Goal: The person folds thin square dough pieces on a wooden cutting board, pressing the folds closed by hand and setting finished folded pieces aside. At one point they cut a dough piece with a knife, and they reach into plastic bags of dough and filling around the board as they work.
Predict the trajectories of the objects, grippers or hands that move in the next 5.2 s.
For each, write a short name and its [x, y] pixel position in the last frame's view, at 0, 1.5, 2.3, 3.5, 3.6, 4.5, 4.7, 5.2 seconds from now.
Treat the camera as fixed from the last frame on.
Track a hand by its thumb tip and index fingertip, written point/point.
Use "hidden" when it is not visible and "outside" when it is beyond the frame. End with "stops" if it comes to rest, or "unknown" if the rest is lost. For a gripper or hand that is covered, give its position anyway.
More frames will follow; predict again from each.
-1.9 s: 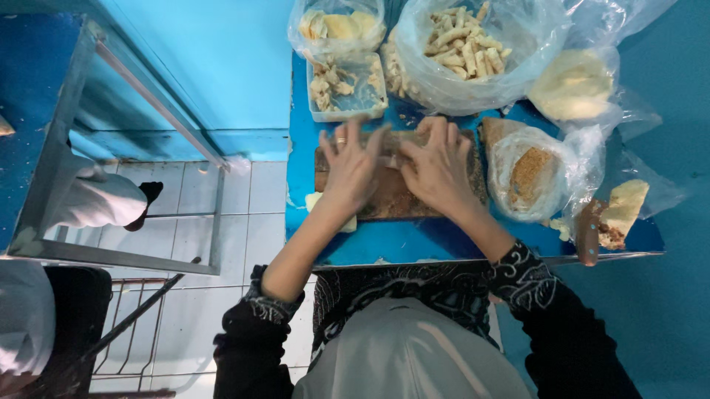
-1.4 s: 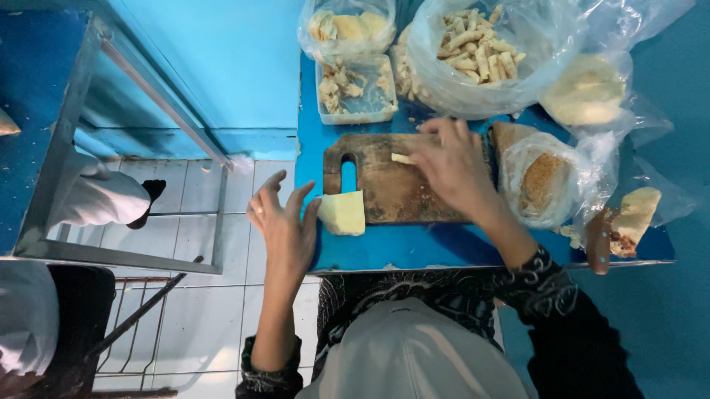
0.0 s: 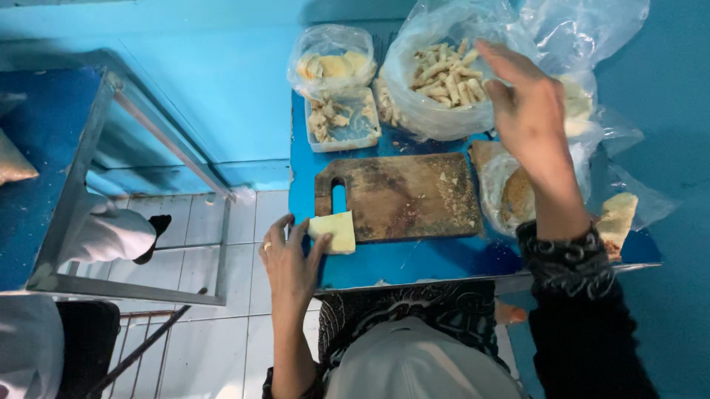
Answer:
stack of yellow dough wrappers: [333, 233] [410, 215] [384, 226] [356, 232] [365, 233] [350, 244] [356, 243] [376, 248]
left hand: [328, 234]/[304, 217] [372, 240]/[361, 214] [384, 237]/[379, 230] [346, 234]/[349, 230] [359, 237]/[362, 232] [337, 239]/[334, 235] [340, 239]/[341, 234] [363, 248]/[361, 236]
right hand: [491, 82]/[486, 41] [422, 209]/[424, 171] [395, 237]/[394, 228] [380, 227]/[379, 199] [377, 234]/[376, 216] [374, 227]/[378, 193] [396, 208]/[396, 181] [386, 237]/[381, 232]

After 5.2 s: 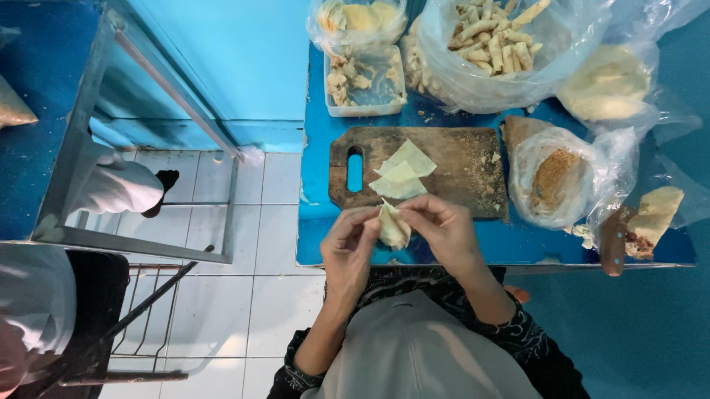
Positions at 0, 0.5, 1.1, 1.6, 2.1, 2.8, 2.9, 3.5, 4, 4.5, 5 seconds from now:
stack of yellow dough wrappers: [392, 226] [362, 221] [343, 222] stops
left hand: [379, 226]/[377, 213] [351, 217]/[350, 203] [403, 208]/[405, 180] [427, 219]/[403, 194] [430, 222]/[400, 191] [430, 227]/[406, 193] [430, 227]/[406, 192] [431, 230]/[409, 188] [431, 234]/[407, 190] [435, 237]/[408, 185] [439, 241]/[407, 188]
right hand: [403, 216]/[398, 209] [419, 195]/[418, 187] [420, 193]/[415, 179] [382, 88]/[346, 65] [382, 82]/[352, 84] [443, 179]/[419, 156] [437, 186]/[413, 162] [439, 154]/[415, 123] [439, 160]/[407, 132] [401, 122]/[385, 95] [470, 195]/[440, 172]

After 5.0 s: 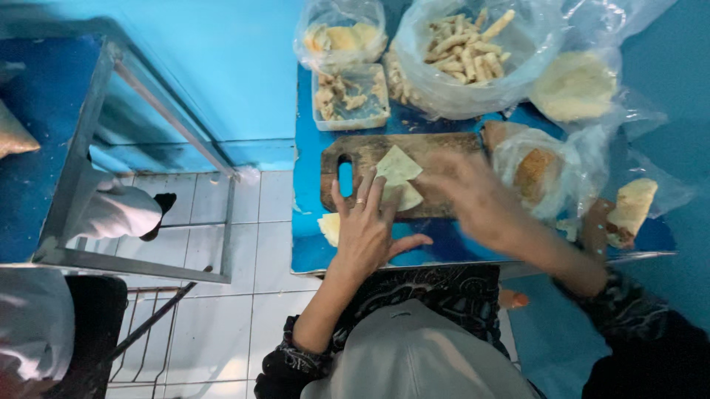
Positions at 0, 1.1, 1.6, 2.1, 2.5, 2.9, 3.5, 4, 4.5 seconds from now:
left hand: [428, 241]/[395, 192] [421, 219]/[393, 179] unknown
right hand: [453, 194]/[423, 174] [542, 173]/[551, 149] [525, 187]/[533, 173] [513, 200]/[520, 174] [523, 185]/[546, 168] [433, 192]/[450, 170] [417, 206]/[429, 194] [417, 205]/[428, 198] [414, 206]/[421, 197]

